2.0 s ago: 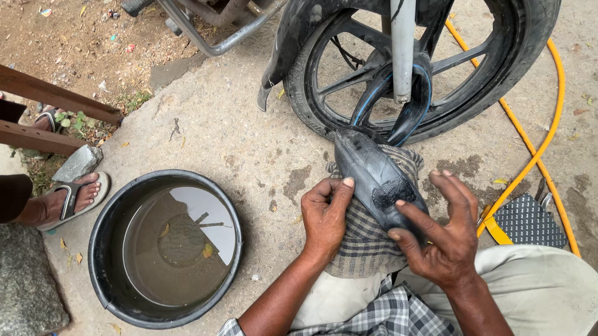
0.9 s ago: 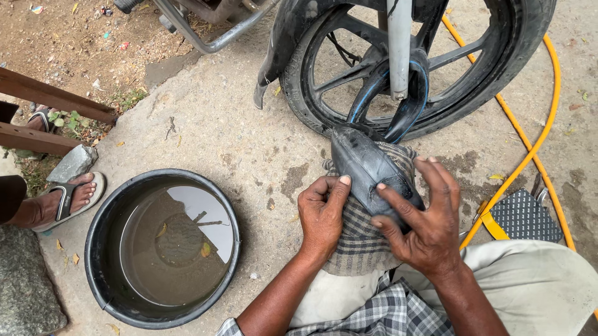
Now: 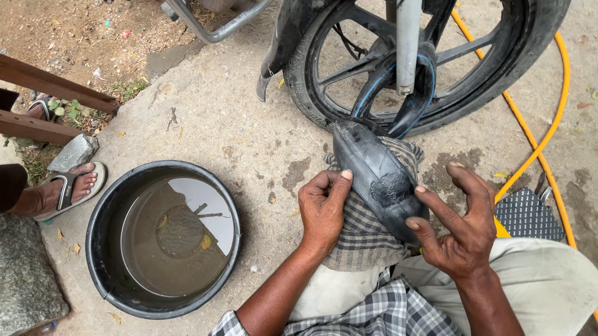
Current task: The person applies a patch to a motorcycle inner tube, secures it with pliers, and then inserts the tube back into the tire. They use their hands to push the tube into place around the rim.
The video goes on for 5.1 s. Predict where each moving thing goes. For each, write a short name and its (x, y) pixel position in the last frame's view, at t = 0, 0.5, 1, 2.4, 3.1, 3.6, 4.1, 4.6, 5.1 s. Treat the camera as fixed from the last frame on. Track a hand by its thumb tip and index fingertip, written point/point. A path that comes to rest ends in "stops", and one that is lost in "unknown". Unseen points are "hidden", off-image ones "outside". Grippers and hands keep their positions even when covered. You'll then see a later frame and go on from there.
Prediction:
small black patch with white lettering: hidden hidden (319, 217) (454, 262) (452, 243) (451, 243) (448, 238) (448, 239) (464, 249)
left hand: (347, 175)/(352, 189) (348, 173)/(354, 185) (265, 179)/(327, 168) (454, 261)/(472, 244) (461, 272)/(473, 260) (465, 271)/(470, 260) (463, 264)/(470, 256) (461, 264)/(469, 254) (463, 268)/(467, 256)
right hand: (402, 222)/(416, 193) (377, 234)/(390, 205) (447, 245)/(467, 221) (467, 273)/(487, 241) (478, 273)/(492, 245) (475, 269)/(487, 245) (469, 262)/(484, 245) (470, 262)/(484, 244) (471, 266)/(489, 252)

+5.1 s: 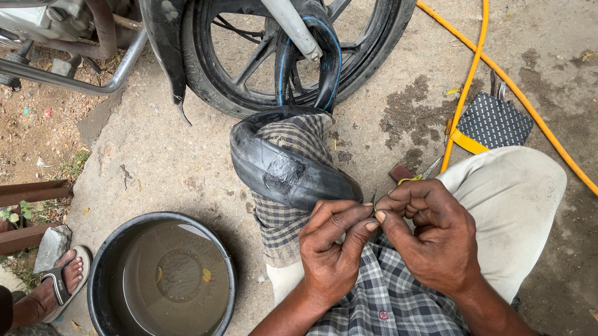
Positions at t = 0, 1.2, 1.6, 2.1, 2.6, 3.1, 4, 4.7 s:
small black patch with white lettering: (372, 203) (340, 206) (332, 237) (358, 279) (354, 264) (425, 170) (406, 150) (415, 149)
left hand: (375, 222)/(372, 209) (313, 200)/(327, 199) (310, 237)/(318, 233) (339, 276)/(344, 266) (334, 266)/(339, 255) (231, 203)/(246, 188) (234, 186)/(240, 175) (241, 185)/(237, 170)
right hand: (387, 213)/(395, 194) (435, 252)/(436, 231) (577, 143)/outside (377, 244)/(352, 219) (369, 250)/(352, 219) (436, 162)/(447, 148) (418, 142)/(422, 127) (428, 142)/(428, 129)

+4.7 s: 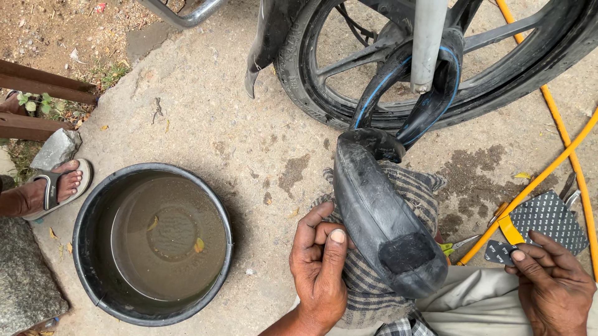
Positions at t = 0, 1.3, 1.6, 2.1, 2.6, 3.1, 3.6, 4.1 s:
black rubber inner tube: (381, 210) (372, 196) (371, 197) (372, 197) (373, 195) (371, 196) (365, 200) (362, 206)
small black patch with white lettering: (502, 253) (398, 243) (396, 243) (395, 243) (392, 245) (390, 238) stops
left hand: (336, 233)/(332, 207) (351, 239)/(325, 197) (357, 246)/(326, 198) (358, 250)/(327, 196) (374, 253)/(331, 198) (371, 246)/(330, 196) (372, 247)/(329, 199) (374, 237)/(322, 190)
right hand: (524, 255)/(531, 241) (427, 234)/(440, 190) (423, 233)/(436, 190) (420, 233)/(434, 191) (417, 237)/(430, 196) (413, 249)/(437, 201) (397, 238)/(417, 199) (404, 219)/(411, 194)

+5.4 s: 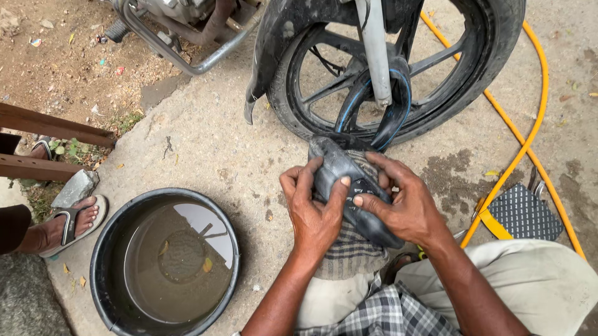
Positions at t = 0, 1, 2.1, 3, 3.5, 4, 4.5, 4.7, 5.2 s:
left hand: (345, 182)/(322, 161) (370, 231)/(327, 155) (343, 186)/(313, 156) (362, 225)/(314, 164) (371, 225)/(314, 158) (374, 229)/(323, 162) (369, 219)/(327, 156) stops
right hand: (361, 205)/(367, 155) (339, 196)/(353, 137) (365, 198)/(372, 145) (346, 199)/(359, 133) (349, 195)/(371, 135) (346, 209)/(372, 145) (362, 199)/(367, 141) (363, 198)/(367, 144) (354, 197)/(364, 135)

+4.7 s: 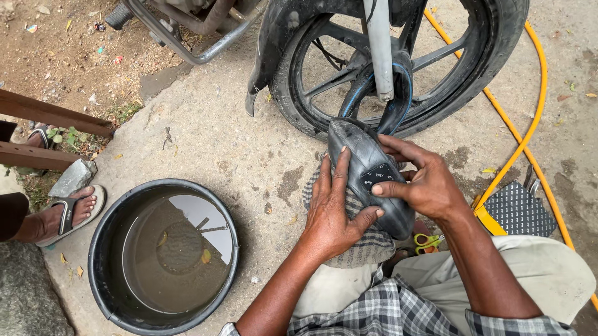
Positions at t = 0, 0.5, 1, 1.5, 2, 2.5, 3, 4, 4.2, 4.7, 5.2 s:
black rubber inner tube: (367, 162) (365, 165) (367, 164) (360, 170) (366, 167) (372, 171) (396, 191) (456, 221) (478, 184) (460, 52) (448, 48)
small black patch with white lettering: (378, 178) (379, 183) (385, 185) (370, 187) (376, 183) (379, 186) (398, 197) (457, 245) (476, 202) (451, 44) (439, 49)
left hand: (379, 214)/(341, 150) (380, 215)/(328, 149) (384, 219)/(325, 150) (380, 216)/(320, 149) (367, 185)/(337, 139) (371, 173)/(357, 141) (386, 202)/(403, 151) (450, 236)/(438, 199) (472, 199)/(463, 187) (454, 47)/(441, 33) (434, 48)/(419, 31)
right hand: (374, 193)/(382, 140) (366, 191)/(380, 131) (363, 192)/(386, 133) (358, 167)/(374, 127) (375, 162)/(387, 137) (385, 180)/(402, 144) (412, 223)/(418, 197) (466, 231)/(456, 218) (487, 188)/(486, 175) (455, 51)/(467, 36) (441, 47)/(465, 45)

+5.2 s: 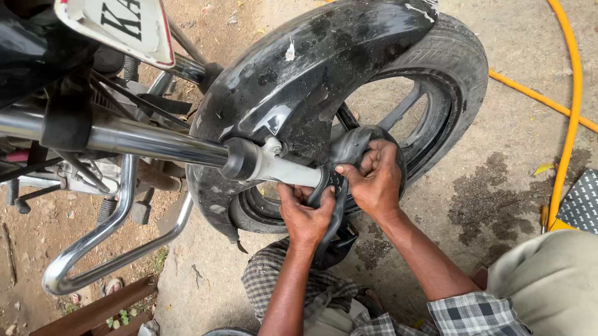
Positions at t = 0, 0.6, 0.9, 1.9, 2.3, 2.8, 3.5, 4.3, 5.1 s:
black rubber inner tube: (346, 173) (339, 189) (339, 191) (352, 163) (334, 161) (326, 161) (353, 166) (358, 179) (352, 195)
small black patch with white lettering: (336, 179) (335, 181) (333, 182) (323, 170) (300, 173) (286, 175) (319, 175) (331, 190) (344, 193)
black patch sheet with yellow edge: (579, 205) (579, 205) (579, 205) (595, 231) (588, 235) (590, 230) stops
metal rod with looped end: hidden hidden hidden hidden hidden outside outside outside (513, 218)
left hand: (329, 190)/(305, 181) (336, 198)/(329, 179) (333, 201)/(327, 182) (319, 185)/(319, 166) (297, 187)/(294, 158) (289, 183)/(281, 152) (319, 191)/(314, 160) (330, 205)/(318, 177) (332, 212)/(328, 190)
right hand: (341, 166)/(364, 150) (346, 176)/(339, 165) (336, 172)/(334, 166) (591, 251)/outside outside outside outside (581, 268)/(590, 260) (468, 228)/(462, 217)

